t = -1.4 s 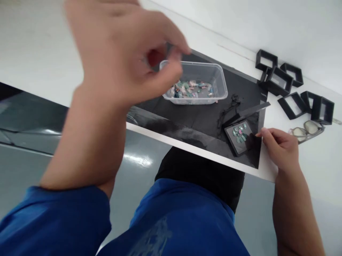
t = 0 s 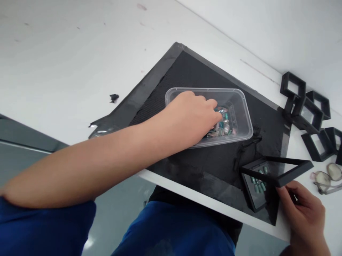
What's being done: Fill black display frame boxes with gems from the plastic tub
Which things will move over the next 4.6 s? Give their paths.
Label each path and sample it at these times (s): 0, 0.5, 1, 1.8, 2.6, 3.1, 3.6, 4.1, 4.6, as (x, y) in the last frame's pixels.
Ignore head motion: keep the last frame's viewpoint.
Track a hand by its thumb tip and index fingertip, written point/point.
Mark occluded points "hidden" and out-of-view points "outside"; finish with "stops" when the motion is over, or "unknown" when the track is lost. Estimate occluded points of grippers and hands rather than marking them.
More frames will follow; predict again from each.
left hand: (206, 125)/(208, 122) (199, 125)/(206, 127) (200, 122)/(203, 124) (202, 124)/(211, 127) (208, 131)/(207, 130) (209, 132)/(211, 130) (212, 127)/(206, 129) (222, 130)/(219, 131) (227, 137)/(228, 153)
right hand: (274, 184)/(277, 191) (274, 187)/(276, 190) (271, 188)/(275, 190) (272, 191)/(274, 188) (270, 190)/(276, 193) (270, 192)/(274, 191) (269, 190)/(275, 192) (269, 188)/(275, 193) (272, 186)/(274, 189)

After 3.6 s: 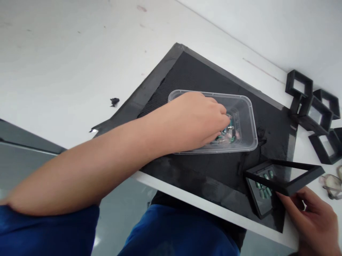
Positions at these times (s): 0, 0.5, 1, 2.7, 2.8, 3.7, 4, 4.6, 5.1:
left hand: (214, 130)/(208, 132) (225, 134)/(221, 135) (232, 147)/(232, 162) unknown

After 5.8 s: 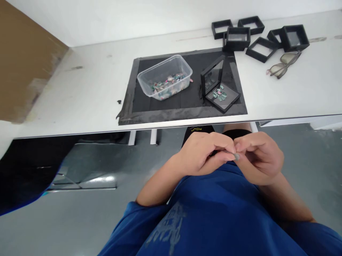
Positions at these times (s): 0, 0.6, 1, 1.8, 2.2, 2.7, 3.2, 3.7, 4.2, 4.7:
small pale green gem: (237, 156) (231, 147) (227, 136) (245, 95) (240, 95) (233, 96) (228, 96) (225, 93) (222, 93) (227, 92)
left hand: (236, 158)/(228, 158) (228, 137)/(229, 146) (231, 126)/(228, 138) (157, 109)/(160, 106) (149, 93)/(152, 88) (151, 77)/(156, 68) (208, 106)/(217, 107) (208, 102)/(212, 95) (210, 104)/(212, 94) (209, 104)/(210, 92)
right hand: (230, 152)/(233, 153) (228, 147)/(228, 150) (227, 138)/(223, 137) (249, 90)/(245, 86) (243, 81)/(232, 78) (233, 91)/(228, 96) (235, 95)/(230, 100) (229, 93)/(227, 94) (226, 91)/(225, 95) (231, 91)/(229, 94)

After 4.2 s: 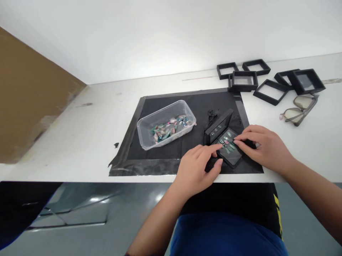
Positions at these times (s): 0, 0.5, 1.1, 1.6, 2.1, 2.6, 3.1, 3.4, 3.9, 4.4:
left hand: (219, 160)/(221, 147) (217, 160)/(219, 146) (218, 161)/(219, 145) (217, 162)/(220, 145) (214, 155)/(215, 141) (214, 145)/(201, 130) (213, 144)/(204, 135) (218, 142)/(208, 128) (220, 157)/(232, 150) (234, 168)/(236, 149)
right hand: (237, 141)/(236, 142) (243, 140)/(241, 142) (239, 140)/(235, 141) (240, 140)/(232, 142) (232, 139)/(236, 144) (237, 96)/(232, 83) (209, 114)/(205, 115) (210, 116)/(212, 127) (230, 148)/(233, 150) (231, 159)/(232, 152)

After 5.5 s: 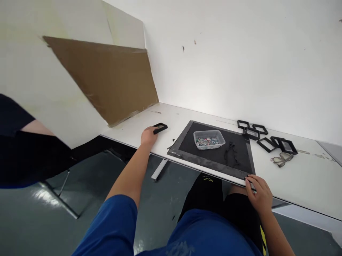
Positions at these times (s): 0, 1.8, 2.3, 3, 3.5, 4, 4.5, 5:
black display frame box with gems: (159, 128) hidden (175, 114) stops
empty black display frame box: (267, 144) (262, 146) (277, 130) (250, 152) (244, 151) (240, 151) (242, 151) (244, 151)
right hand: (245, 182)/(246, 177) (254, 148)/(258, 144) (278, 136)/(277, 138) (260, 160)/(252, 158) (245, 154)/(241, 140) (243, 149)/(240, 142) (245, 152)/(243, 144) (247, 153)/(244, 144)

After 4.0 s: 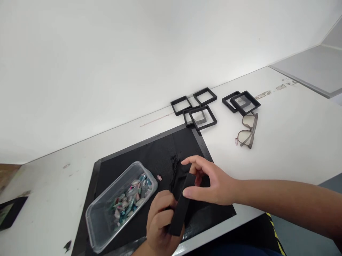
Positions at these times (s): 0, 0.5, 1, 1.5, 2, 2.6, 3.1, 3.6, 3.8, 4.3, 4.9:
empty black display frame box: (181, 203) (186, 193) (184, 202) (184, 204) (184, 202) (185, 201) (184, 202) (183, 202) (180, 207) (172, 208) (164, 212)
left hand: (177, 205)/(175, 219) (185, 198)/(188, 196) (206, 213)/(183, 180) (205, 249)/(185, 173) (203, 248)/(184, 172) (208, 233)/(182, 173) (210, 235)/(185, 171) (212, 233)/(186, 170) (213, 244)/(186, 173) (212, 240)/(181, 173) (205, 252)/(168, 176)
right hand: (183, 199)/(181, 167) (191, 199)/(181, 177) (194, 202)/(180, 184) (195, 202)/(182, 185) (192, 203)/(179, 185) (190, 205)/(175, 181) (189, 203)/(175, 181) (188, 203)/(176, 177) (189, 200)/(177, 169) (184, 200)/(193, 199) (184, 201)/(198, 201)

